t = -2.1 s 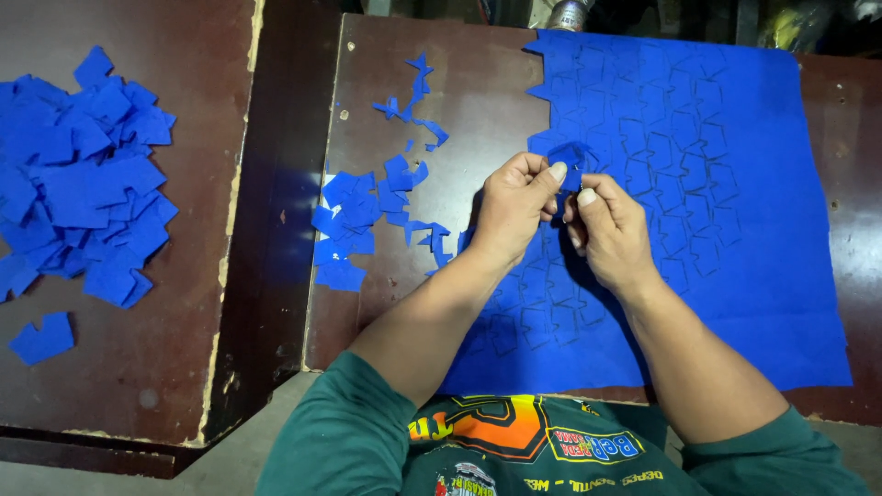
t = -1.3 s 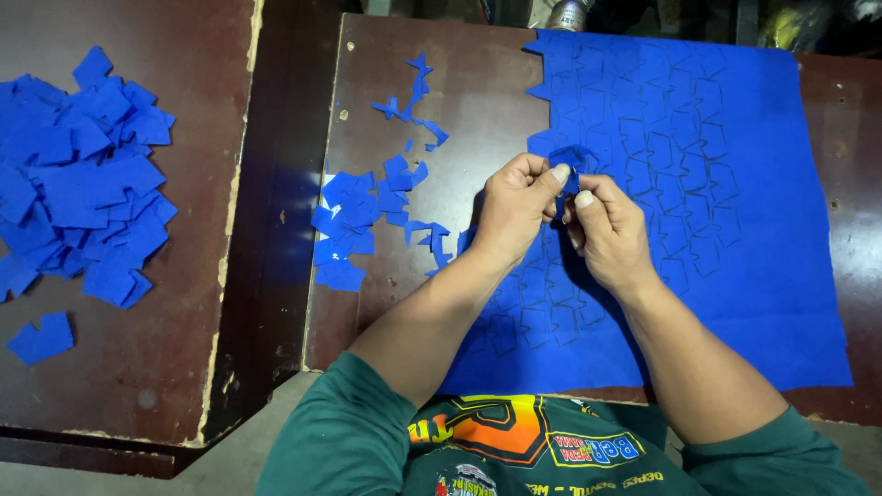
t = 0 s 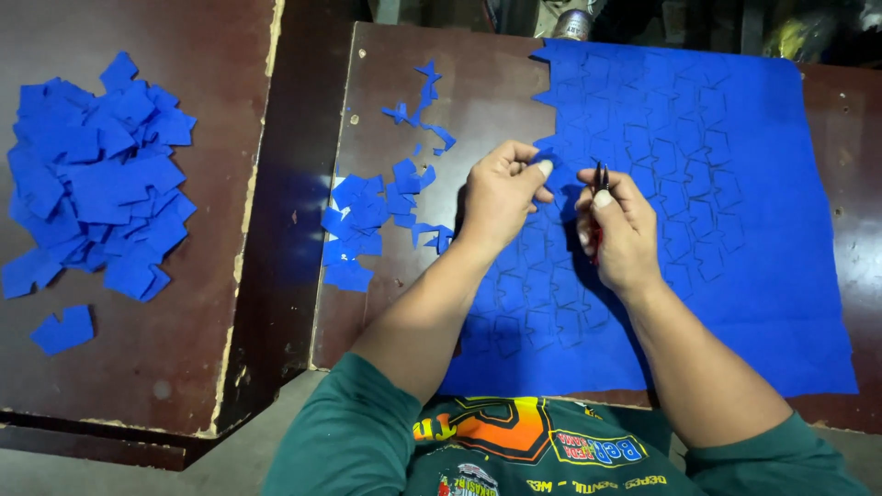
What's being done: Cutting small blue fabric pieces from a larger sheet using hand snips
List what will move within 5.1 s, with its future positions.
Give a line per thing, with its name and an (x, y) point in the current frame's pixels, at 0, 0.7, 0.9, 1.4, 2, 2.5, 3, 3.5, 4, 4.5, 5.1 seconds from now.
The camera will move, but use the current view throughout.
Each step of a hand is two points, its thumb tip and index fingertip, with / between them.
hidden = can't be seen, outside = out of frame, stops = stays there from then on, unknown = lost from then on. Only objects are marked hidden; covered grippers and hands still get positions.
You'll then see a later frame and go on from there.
red-handled hand snips: (598, 204) (581, 211) (580, 206) (578, 203) (576, 205) (578, 204) (580, 204) (601, 210) (626, 191) (579, 205) (579, 204)
small notched blue fabric piece: (562, 172) (568, 174) (566, 175) (563, 178) (564, 183) (566, 186) (567, 188) (570, 190) (586, 207) (561, 184) (567, 189)
left hand: (545, 167)/(546, 162) (559, 174)/(559, 168) (560, 177)/(558, 171) (557, 179)/(559, 178) (558, 183)/(560, 180) (561, 186)/(565, 182) (566, 187)/(569, 183) (558, 191)/(569, 181) (590, 226)/(582, 208) (557, 177)/(556, 176) (564, 178)/(564, 183)
right hand: (597, 193)/(584, 178) (586, 202)/(566, 195) (585, 200)/(567, 197) (582, 200)/(566, 198) (578, 199)/(564, 197) (581, 197)/(567, 196) (582, 196)/(568, 197) (608, 186)/(588, 182) (594, 187)/(612, 175) (580, 196)/(557, 198) (582, 196)/(563, 208)

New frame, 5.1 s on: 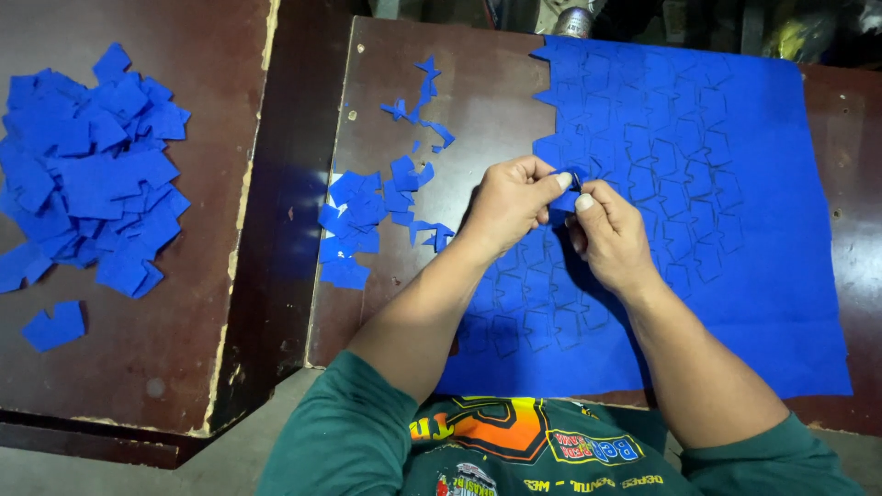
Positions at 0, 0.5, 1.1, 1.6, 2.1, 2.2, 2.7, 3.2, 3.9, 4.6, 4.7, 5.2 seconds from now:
red-handled hand snips: (579, 204) (580, 203) (579, 201) (622, 193) (605, 212) (589, 209) (577, 211) stops
small notched blue fabric piece: (566, 189) (566, 192) (566, 198) (578, 202) (567, 177) (563, 176) (553, 175) (554, 178) (556, 184) stops
left hand: (564, 178)/(564, 183) (564, 185)/(565, 189) (566, 191)/(566, 191) (578, 200)/(573, 183) (550, 177)/(555, 170) (545, 176)/(550, 168) (547, 180)/(549, 178) (546, 186)/(550, 181) (551, 191)/(555, 188) stops
right hand: (582, 196)/(562, 208) (583, 195)/(568, 213) (586, 193)/(570, 206) (593, 194)/(603, 180) (613, 182)/(587, 171) (594, 195)/(573, 173) (580, 203)/(557, 200) (579, 205)/(557, 206) stops

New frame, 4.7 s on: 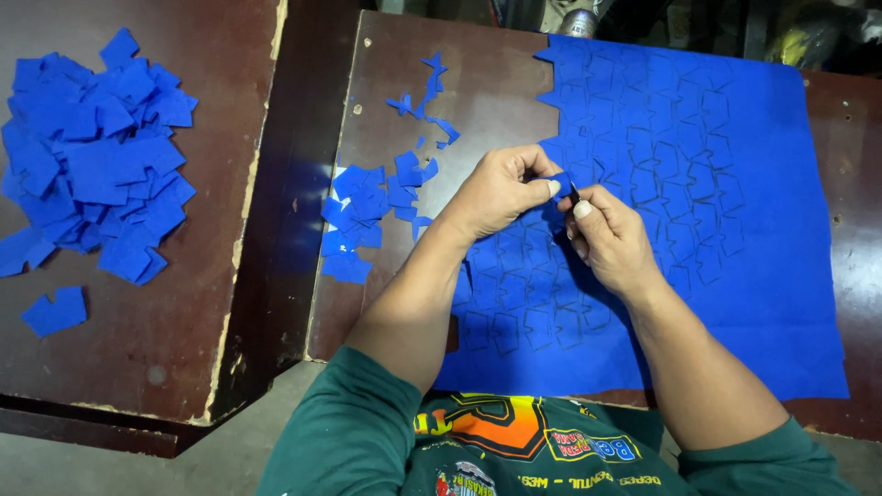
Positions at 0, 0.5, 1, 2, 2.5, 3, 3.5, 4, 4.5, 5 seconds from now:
red-handled hand snips: (576, 209) (576, 209) (576, 208) (577, 208) (580, 205) (612, 209) (605, 209) (604, 207) (594, 196) (600, 194)
small notched blue fabric piece: (558, 185) (559, 184) (560, 184) (558, 186) (565, 189) (561, 174) (550, 164) (552, 160) (457, 131) (403, 167)
left hand: (558, 193)/(560, 188) (558, 193)/(560, 188) (558, 194)/(558, 191) (559, 190)/(561, 188) (560, 196)/(564, 196) (553, 173)/(559, 170) (535, 151)/(552, 141) (540, 166)/(553, 136) (455, 135)/(460, 116) (433, 222)/(446, 203)
right hand: (581, 203)/(562, 207) (579, 203)/(561, 209) (582, 203)/(561, 208) (581, 203)/(561, 209) (584, 200)/(565, 207) (628, 177)/(604, 160) (615, 184)/(599, 163) (598, 191)/(593, 165) (569, 207)/(577, 182) (576, 207)/(583, 186)

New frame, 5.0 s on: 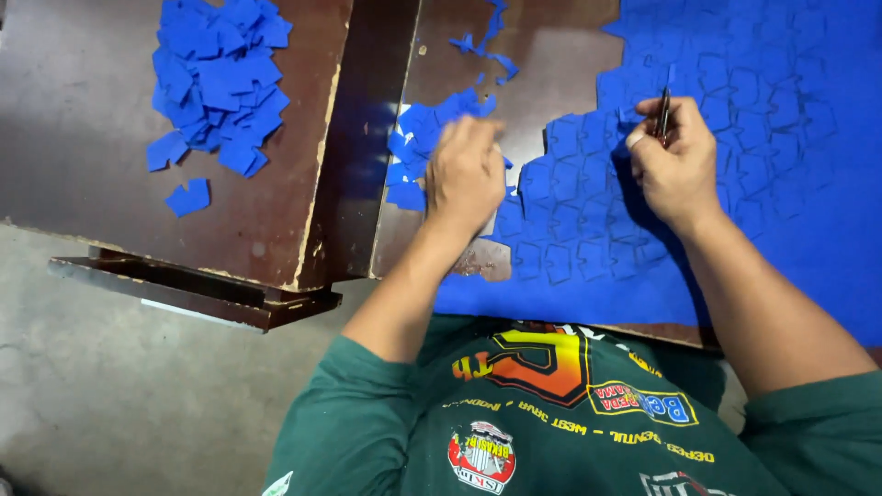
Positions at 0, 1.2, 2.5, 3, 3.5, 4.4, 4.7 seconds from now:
red-handled hand snips: (663, 121) (559, 230) (558, 245) (546, 250) (544, 254) stops
small pointed blue fabric piece: hidden (524, 217) (529, 232) (523, 238) stops
large blue fabric sheet: (737, 127) (719, 128) (702, 136) (690, 139) (680, 141) stops
left hand: (489, 151)/(502, 131) (520, 226)/(516, 221) (525, 233)/(534, 227) (518, 241)/(537, 224) (516, 237)/(521, 233) stops
right hand: (637, 136)/(645, 115) (569, 241)/(554, 232) (561, 262)/(567, 253) (547, 261)/(550, 259) (549, 260)/(539, 256) (538, 261)/(544, 265) (537, 264)/(571, 259)

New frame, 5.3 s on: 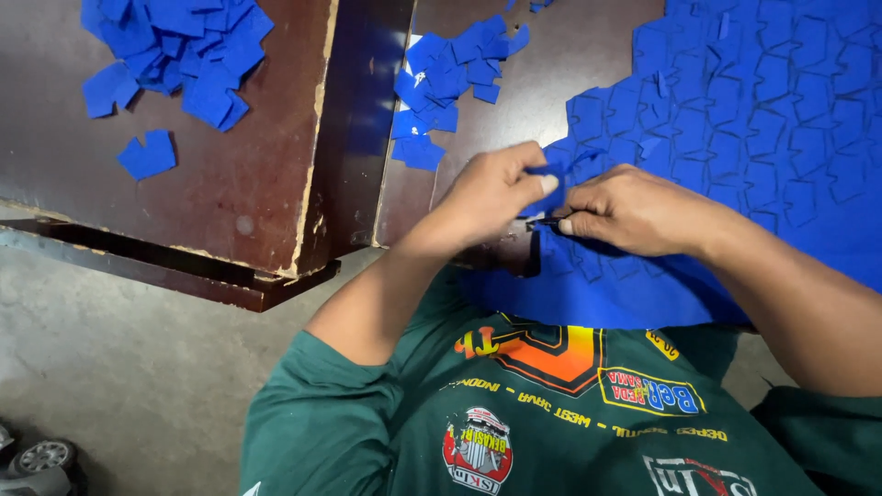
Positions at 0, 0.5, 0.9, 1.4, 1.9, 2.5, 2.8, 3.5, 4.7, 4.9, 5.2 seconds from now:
red-handled hand snips: (554, 219) (558, 214) (614, 189) (828, 10) (822, 38) (826, 29) (765, 45) (806, 22) (748, 61) (756, 55) (746, 61)
small pointed blue fabric piece: (547, 179) (576, 110) (650, 80) (714, 16) (749, 19) (756, 13) outside (752, 20) outside outside outside
left hand: (546, 183)/(548, 184) (580, 108)/(580, 110) (681, 65)/(676, 64) (714, 6)/(706, 1) (749, 17)/(737, 12) (729, 18)/(727, 7) outside (737, 23)/(735, 20) (726, 4)/outside outside/(716, 3) (722, 9)/(712, 6)
right hand: (561, 227)/(571, 229) (560, 223)/(564, 216) (621, 194)/(603, 176) (837, 8)/outside (768, 47)/outside (847, 3)/outside (777, 38)/(755, 12) (783, 23)/outside (769, 43)/(759, 17) (767, 36)/(766, 10) (755, 51)/(755, 19)

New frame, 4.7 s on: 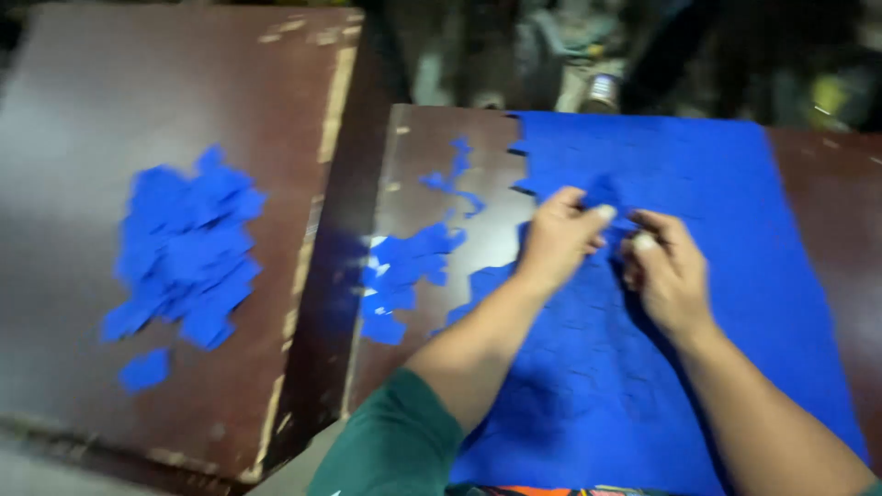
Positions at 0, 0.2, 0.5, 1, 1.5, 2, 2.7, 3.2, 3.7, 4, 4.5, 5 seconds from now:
red-handled hand snips: (634, 252) (638, 248) (633, 251) (638, 254) (646, 255) (641, 249) (638, 255) (668, 242) (664, 235) (662, 233) (628, 269) (624, 256)
small pointed blue fabric piece: (604, 200) (601, 199) (600, 201) (614, 208) (617, 206) (611, 207) (610, 205) (620, 220) (614, 228) (618, 231) (603, 211) (602, 218)
left hand: (607, 213)/(596, 201) (607, 208)/(598, 216) (605, 217)/(600, 213) (609, 218)/(604, 219) (615, 215)/(610, 214) (607, 219)/(605, 216) (607, 219)/(601, 216) (616, 231)/(610, 223) (609, 234)/(608, 225) (613, 240)/(612, 230) (607, 211)/(598, 211) (609, 212)/(602, 222)
right hand: (643, 242)/(633, 222) (641, 237)/(636, 218) (637, 245)/(631, 223) (646, 243)/(636, 220) (647, 234)/(641, 217) (647, 239)/(634, 217) (641, 238)/(635, 220) (637, 244)/(658, 218) (635, 245)/(647, 212) (639, 237)/(644, 212) (632, 250)/(610, 235) (628, 245)/(609, 243)

